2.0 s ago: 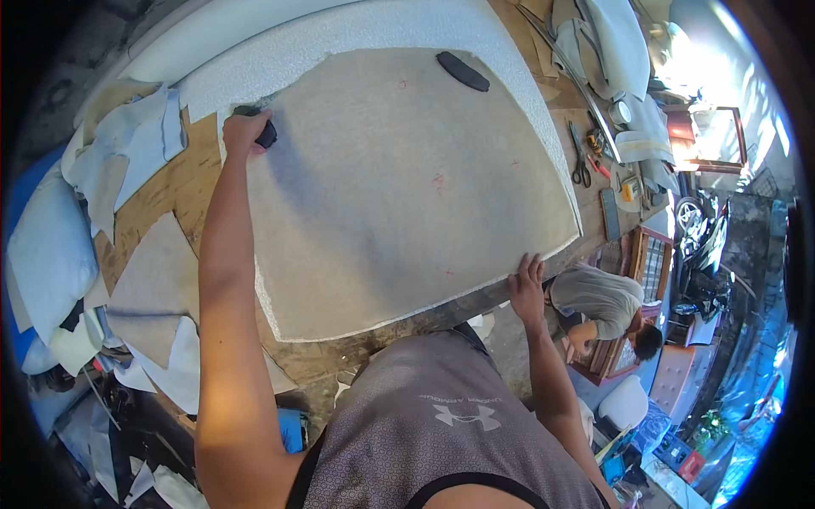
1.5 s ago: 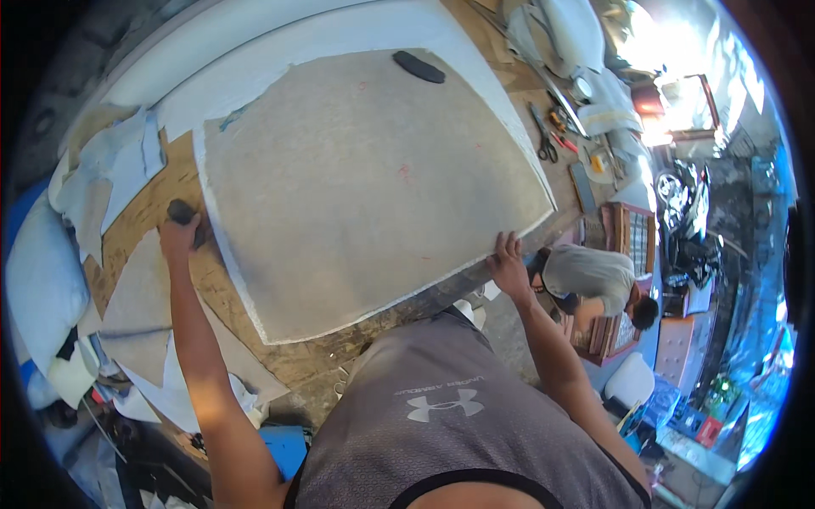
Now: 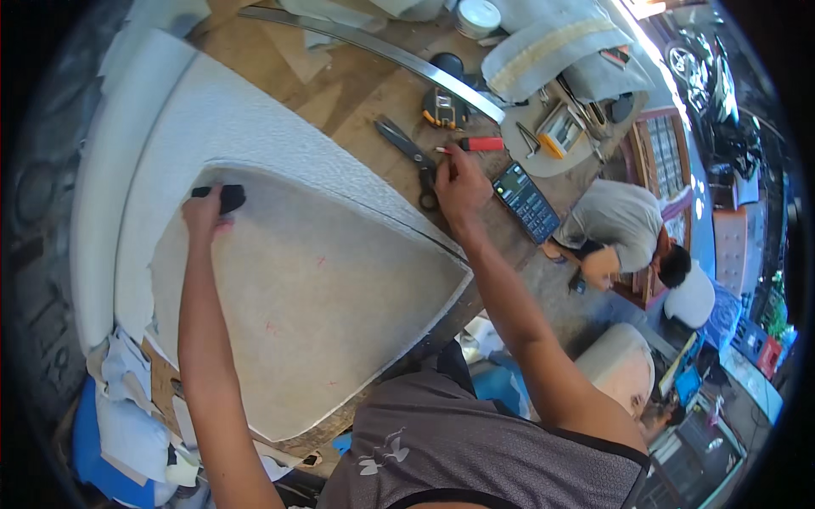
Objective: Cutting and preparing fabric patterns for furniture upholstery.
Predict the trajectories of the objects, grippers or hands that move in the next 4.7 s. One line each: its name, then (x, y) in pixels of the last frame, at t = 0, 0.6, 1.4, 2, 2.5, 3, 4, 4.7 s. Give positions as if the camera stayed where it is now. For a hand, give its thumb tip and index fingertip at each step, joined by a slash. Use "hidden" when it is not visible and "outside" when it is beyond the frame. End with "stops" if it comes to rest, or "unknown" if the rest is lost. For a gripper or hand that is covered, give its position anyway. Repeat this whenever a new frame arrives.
black stone weight: (223, 197) (297, 91) (304, 89) stops
red marking pencil: (443, 150) (447, 152) (469, 226) (510, 254) (473, 238) (291, 153) hidden (182, 281)
beige fabric template with pale blue backing: (293, 299) (293, 299) (293, 299) (277, 292) (275, 305) (279, 308) hidden hidden
white textured fabric panel: (369, 214) (369, 214) (369, 214) (213, 421) (222, 422) (230, 423) (194, 348) (254, 306)
left hand: (216, 183)/(215, 205) (298, 79)/(271, 97) (426, 325)/(414, 306) (418, 298)/(414, 290) (419, 296)/(409, 277) (406, 357)/(380, 321) unknown
right hand: (451, 161)/(451, 147) (450, 163)/(451, 153) (462, 242)/(460, 229) (504, 259)/(509, 246) (452, 252)/(466, 232) (287, 174)/(292, 150) unknown

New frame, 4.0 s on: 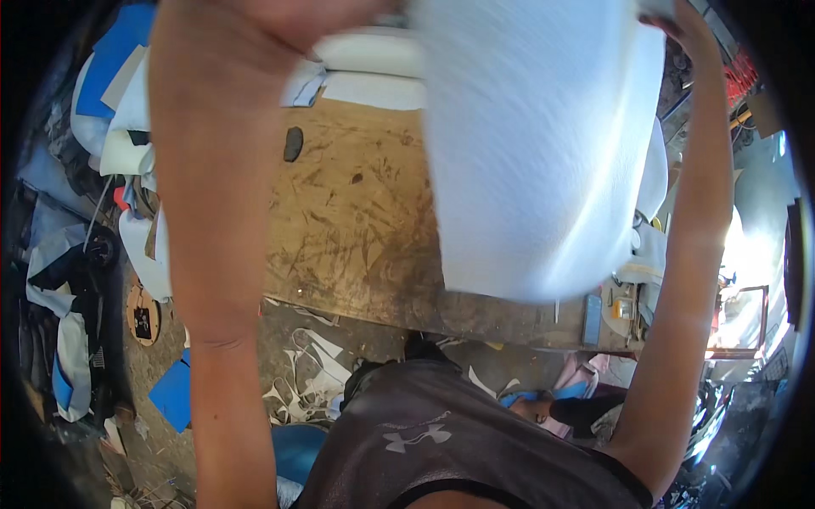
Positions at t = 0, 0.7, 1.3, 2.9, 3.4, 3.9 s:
red marking pencil: hidden (439, 138) (370, 132) (412, 168) (415, 166) (425, 165)
white textured fabric panel: (535, 153) (420, 206) stops
left hand: outside (325, 201)/(312, 184) stops
right hand: (609, 33)/(616, 24) (433, 144)/(434, 141) (366, 134)/(366, 134) (406, 172)/(405, 169) (407, 171)/(407, 171) (418, 170)/(416, 168)

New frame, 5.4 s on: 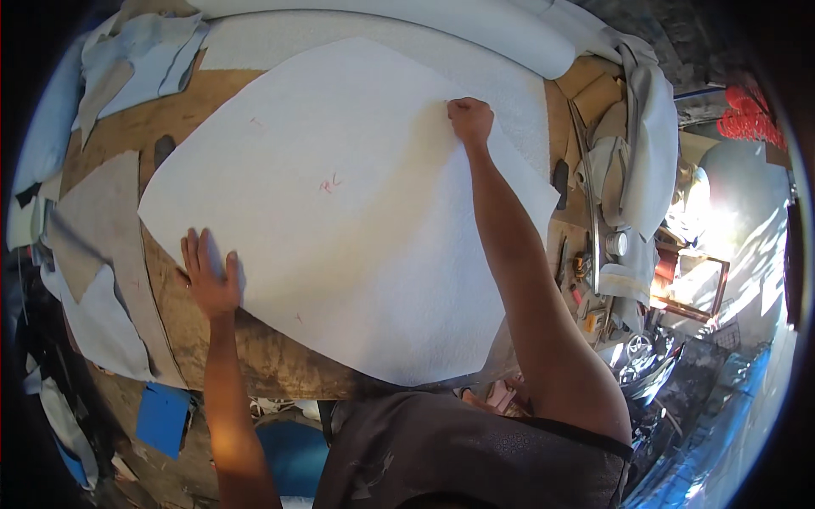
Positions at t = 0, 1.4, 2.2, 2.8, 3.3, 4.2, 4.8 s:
red marking pencil: (460, 106) (434, 353) (472, 362) (470, 359) (472, 359) (537, 316) (489, 298)
beige fabric template with pale blue backing: hidden hidden hidden (425, 362) (425, 362) (425, 362) (408, 258)
white textured fabric panel: (357, 204) (355, 209) (378, 206) (424, 260) (442, 265) (478, 292) (482, 289)
left hand: (232, 255)/(206, 232) (170, 216)/(156, 221) (153, 180)/(158, 179) (393, 295)/(400, 289) (379, 340)/(394, 321) (348, 307)/(333, 293) (293, 300)/(287, 295)
right hand: (454, 105)/(455, 110) (424, 361)/(440, 344) (462, 367)/(480, 356) (457, 366)/(479, 355) (463, 365)/(478, 357) (520, 322)/(538, 310) (470, 315)/(504, 290)

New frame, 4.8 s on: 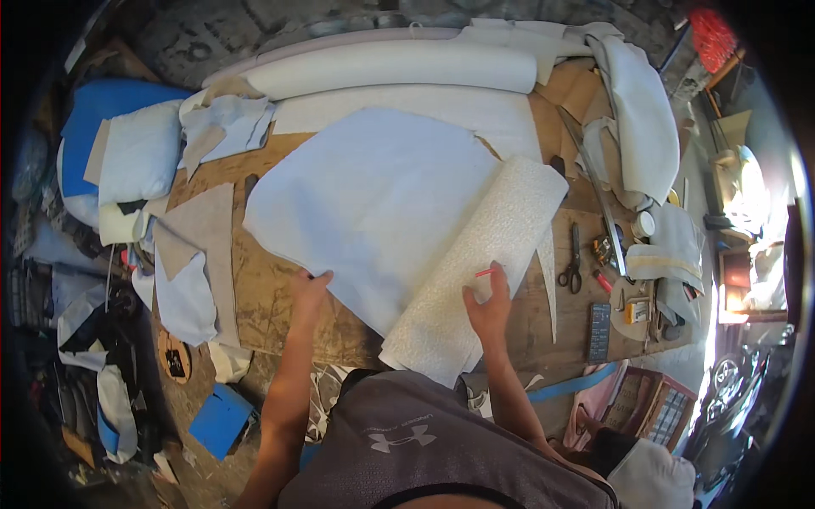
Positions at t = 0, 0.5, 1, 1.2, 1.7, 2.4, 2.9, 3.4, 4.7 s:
red marking pencil: (485, 272) (489, 281) (494, 280) (502, 281) (502, 353) (495, 344) (501, 326) (357, 294) (310, 288)
beige fabric template with pale blue backing: (369, 204) (271, 222) (186, 427) (181, 457) (233, 405) (242, 383) stops
white textured fabric panel: (478, 265) (444, 263) (431, 273) stops
stack of beige and pale blue fabric patterns: (191, 267) (191, 267) (191, 267) (191, 267) (191, 267) (191, 267) (191, 267) (190, 280) (226, 130)
left hand: (325, 270)/(323, 269) (134, 217)/(119, 229) unknown
right hand: (471, 290)/(497, 263) (470, 301)/(499, 276) (478, 296)/(495, 273) (484, 294)/(504, 273) (483, 358)/(503, 343) (486, 345)/(495, 337) (496, 326)/(503, 313) (355, 293)/(354, 279) (311, 292)/(314, 282)

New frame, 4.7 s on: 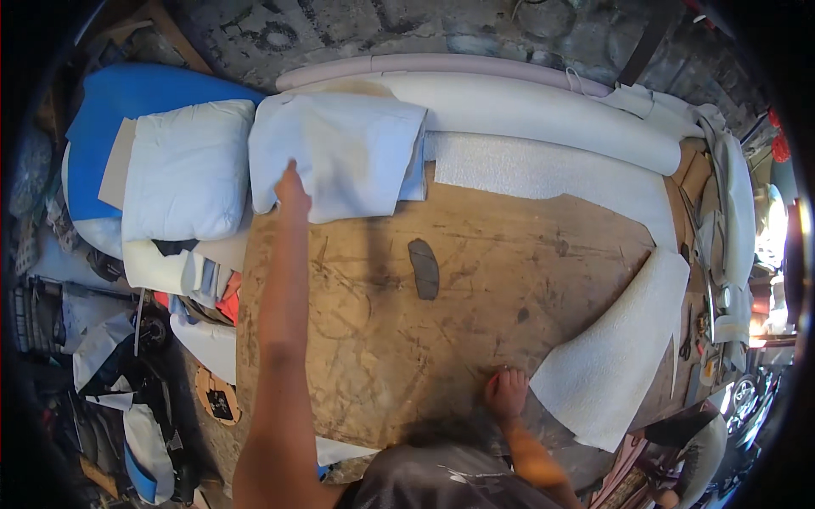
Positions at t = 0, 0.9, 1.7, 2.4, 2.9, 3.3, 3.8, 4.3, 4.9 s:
red marking pencil: (494, 379) hidden (462, 371) (439, 376) (313, 392) (402, 346) (514, 424) (562, 422) (662, 437)
stack of beige and pale blue fabric patterns: (334, 155) (331, 208) (323, 374) (323, 376) (318, 392) (325, 367) (331, 342) (316, 360) (706, 283)
pile of pale blue and tan fabric pieces: (413, 172) (409, 232) (397, 334) (398, 326) (387, 339) (376, 359) hidden hidden hidden
left hand: (290, 161)/(293, 168) (299, 229)/(302, 230) (313, 416)/(269, 415) (315, 423)/(309, 429) (302, 425)/(292, 411) (339, 361)/(315, 348) (358, 324)/(326, 319) (332, 344)/(318, 328) (757, 307)/(765, 252)
right hand: (493, 382)/(499, 373) (493, 386)/(498, 378) (458, 379)/(459, 365) (434, 400)/(435, 368) (324, 406)/(316, 387) (402, 357)/(399, 344) (512, 429)/(519, 418) (556, 427)/(563, 418) (661, 442)/(666, 436)

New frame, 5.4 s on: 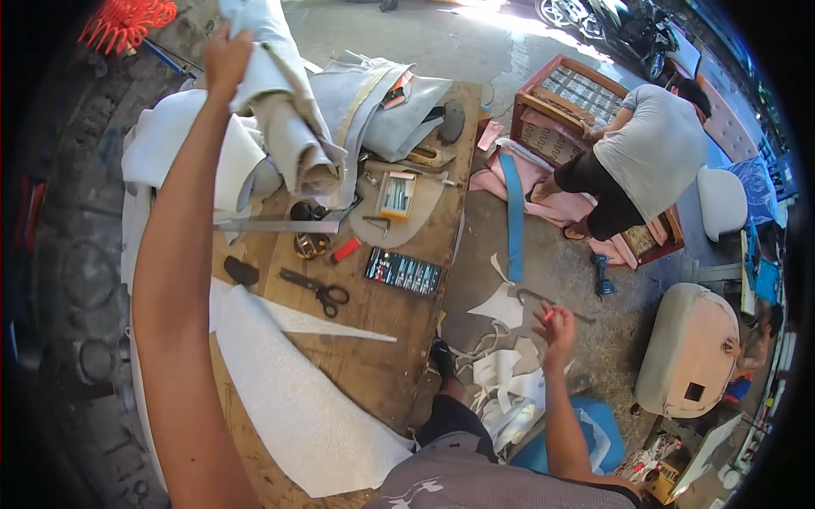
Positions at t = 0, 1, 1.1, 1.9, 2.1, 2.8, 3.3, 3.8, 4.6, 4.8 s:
grey stone weight: (250, 503) (250, 503) (250, 503) (254, 497) (251, 496) (266, 467) (264, 254) (264, 247) stops
red marking pencil: (548, 313) (424, 358) (394, 375) (191, 435) (160, 439) (394, 409) (402, 357) (355, 331) (255, 379) (238, 366)
white textured fabric panel: (306, 401) (308, 388) (319, 385) (263, 418) (189, 414) (191, 407) stops
stack of beige and pale blue fabric patterns: (280, 95) (342, 114) stops
left hand: (247, 36)/(240, 29) (292, 448)/(282, 451) (305, 460)/(297, 463) (269, 497)/(265, 501) (261, 490)/(259, 499) (264, 465)/(273, 465) (279, 260)/(270, 267) (274, 256)/(252, 266) (249, 494)/(241, 492) (242, 498)/(233, 495)
right hand: (557, 316)/(554, 307) (426, 365)/(420, 347) (397, 384)/(391, 368) (184, 430)/(185, 416) (154, 440)/(153, 430) (394, 407)/(388, 406) (398, 360)/(395, 352) (351, 332)/(342, 322) (255, 382)/(258, 377) (243, 373)/(240, 365)

